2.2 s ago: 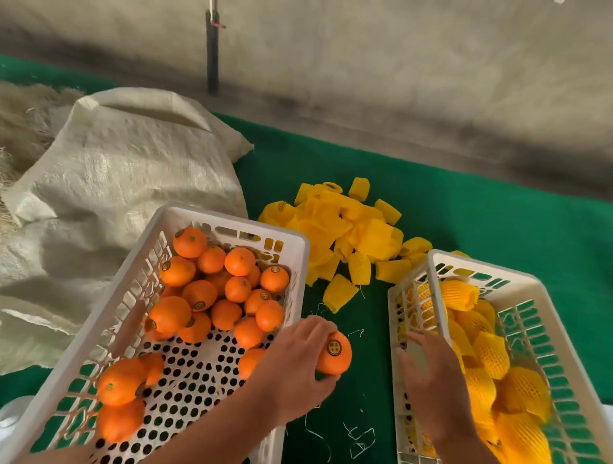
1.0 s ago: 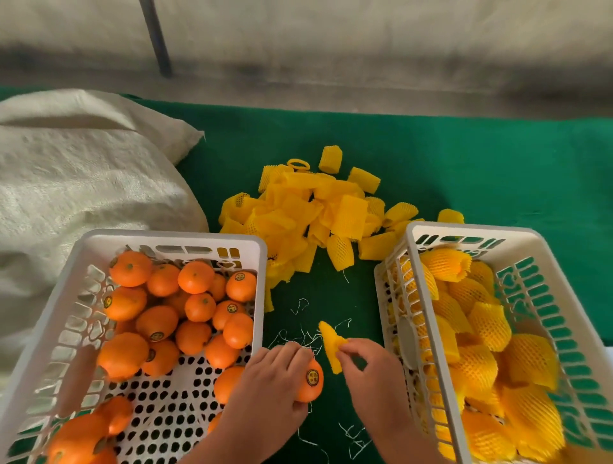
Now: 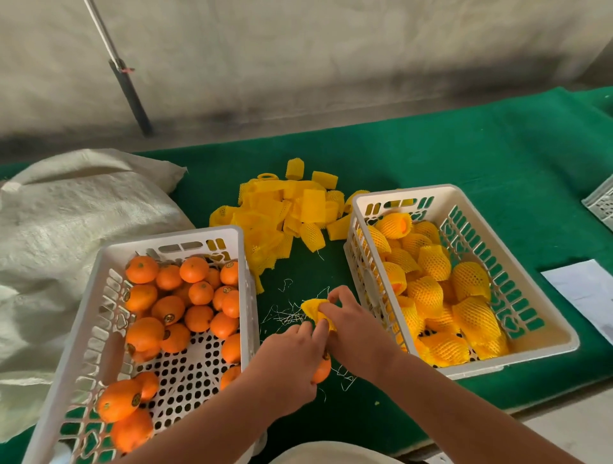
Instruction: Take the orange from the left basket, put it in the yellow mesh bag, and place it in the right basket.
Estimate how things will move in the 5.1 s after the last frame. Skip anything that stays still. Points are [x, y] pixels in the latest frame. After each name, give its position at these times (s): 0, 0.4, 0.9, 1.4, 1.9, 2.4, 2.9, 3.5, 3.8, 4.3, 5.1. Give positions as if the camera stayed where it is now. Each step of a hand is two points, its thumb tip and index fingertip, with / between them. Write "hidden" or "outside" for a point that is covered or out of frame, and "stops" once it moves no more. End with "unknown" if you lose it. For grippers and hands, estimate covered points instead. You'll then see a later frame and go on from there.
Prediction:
orange with sticker: [317, 366] [311, 363] [297, 361] [300, 341] [297, 335] [288, 327] [280, 324] [290, 323] [296, 325] [324, 320] [355, 334]
yellow foam mesh sleeve: [318, 311] [314, 319] [309, 327] [302, 315] [301, 311] [295, 305] [288, 304] [292, 319] [296, 322] [321, 319] [350, 334]
left hand: [316, 379]/[325, 325] [312, 379]/[316, 337] [309, 379]/[299, 330] [320, 338]/[295, 320] [308, 353]/[293, 318] [311, 332]/[286, 312] [303, 325]/[273, 308] [301, 342]/[273, 305] [306, 354]/[275, 309] [313, 361]/[304, 321] [370, 359]/[343, 307]
right hand: [321, 330]/[318, 319] [323, 326]/[325, 335] [324, 337]/[312, 314] [302, 355]/[304, 324] [304, 351]/[305, 320] [292, 346]/[298, 319] [284, 348]/[288, 329] [287, 351]/[331, 270] [280, 357]/[323, 272] [305, 336]/[348, 275] [348, 333]/[360, 296]

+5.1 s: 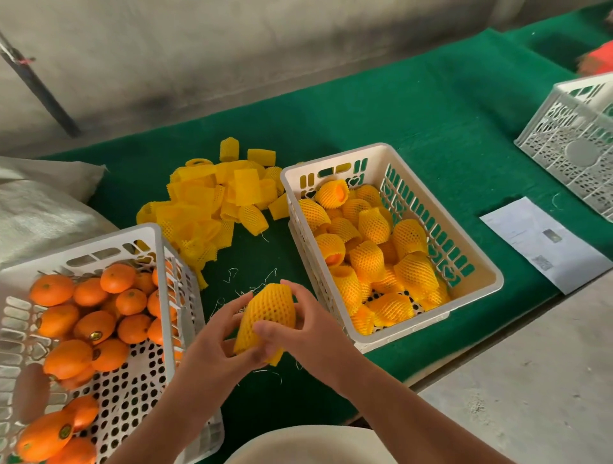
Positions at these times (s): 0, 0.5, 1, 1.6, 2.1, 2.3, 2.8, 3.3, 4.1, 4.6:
orange with sticker: [267, 320] [381, 266] [378, 290] hidden hidden hidden hidden hidden hidden hidden
yellow foam mesh sleeve: [266, 320] [381, 266] [378, 290] [376, 284] stops
large orange: [73, 453] [73, 453] [73, 453] [73, 453] hidden hidden hidden [115, 417] [120, 376] [164, 350]
left hand: [276, 347]/[255, 294] [210, 381]/[199, 370] [198, 385]/[208, 377] [139, 381]/[133, 362] [82, 457]/[100, 422] [76, 460]/[92, 443] [69, 457]/[85, 451] [120, 418]/[112, 396] [95, 378]/[110, 364] [161, 343]/[188, 322]
right hand: [257, 322]/[278, 278] [365, 271]/[394, 237] [372, 287]/[386, 264] [307, 289]/[318, 285] [309, 294]/[325, 295] [309, 294]/[324, 297] [312, 296]/[326, 298] [313, 295]/[328, 295] stops

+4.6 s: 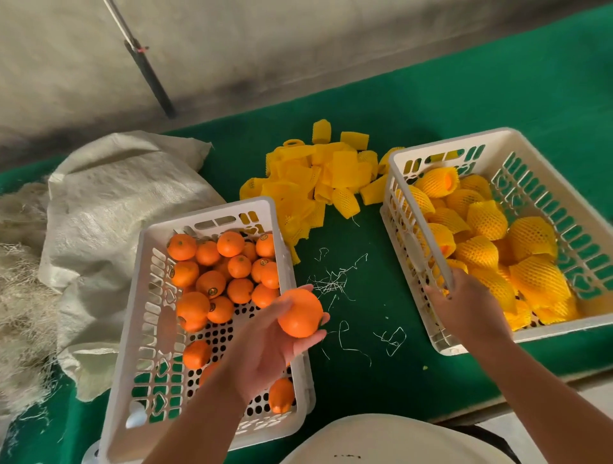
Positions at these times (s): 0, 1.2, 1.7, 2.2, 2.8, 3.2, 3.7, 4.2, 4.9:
large orange: [300, 313] [332, 303] hidden hidden [328, 297] [331, 295] [337, 282] [347, 272] [335, 275]
yellow foam mesh sleeve: [345, 168] [345, 168] [345, 168] [345, 158] [347, 236] [365, 258] [350, 247] [352, 251] [352, 241]
left hand: [304, 306]/[315, 291] [348, 319]/[340, 283] unknown
right hand: [428, 284]/[444, 285] [396, 269]/[407, 242] [337, 204]/[343, 195] [336, 188]/[347, 170] [356, 226]/[356, 227] [360, 247]/[369, 244] [353, 246]/[360, 248] [351, 242]/[346, 246] [369, 232]/[350, 226]

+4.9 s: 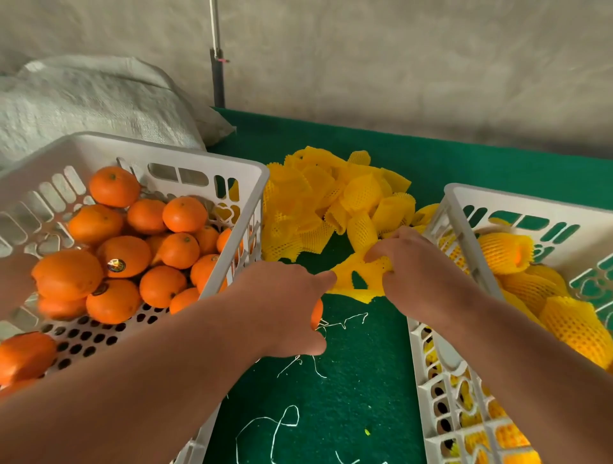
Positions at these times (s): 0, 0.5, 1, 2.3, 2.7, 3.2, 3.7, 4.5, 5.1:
large orange: [314, 313] [312, 298] [328, 244] [330, 217] [330, 217] [343, 221] [359, 227] [359, 230] [364, 224]
yellow foam mesh sleeve: [359, 277] [350, 260] [358, 253] [362, 232] [360, 234] [363, 221] [376, 220] [377, 226] [359, 228]
left hand: [327, 333]/[333, 277] [342, 284]/[324, 260] [338, 210]/[329, 230] [360, 240]/[321, 199] [356, 246]/[325, 184] [350, 259]/[335, 192] [349, 272]/[357, 190] [317, 251]/[351, 204] [343, 191]/[328, 185]
right hand: [391, 272]/[364, 253] [366, 270]/[350, 228] [335, 280]/[338, 225] [339, 272]/[345, 191] [340, 271]/[345, 186] [341, 236]/[383, 156] [334, 248]/[358, 201] [336, 252]/[360, 205] [342, 262]/[369, 192]

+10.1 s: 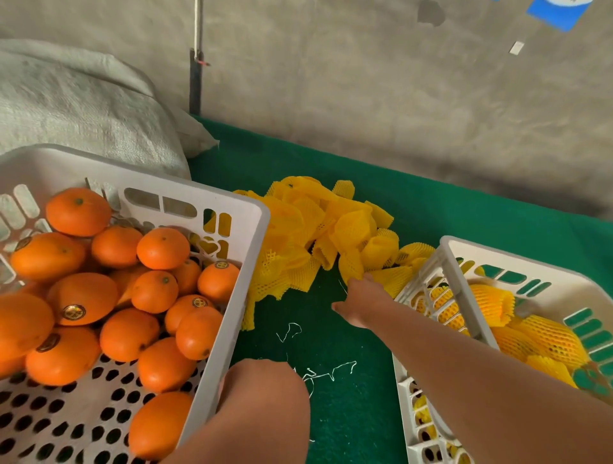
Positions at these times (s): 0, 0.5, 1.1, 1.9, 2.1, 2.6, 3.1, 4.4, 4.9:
small orange: [154, 291] [154, 291] [154, 291] [154, 291] [154, 291] [154, 291] [154, 291] [172, 271] [264, 218]

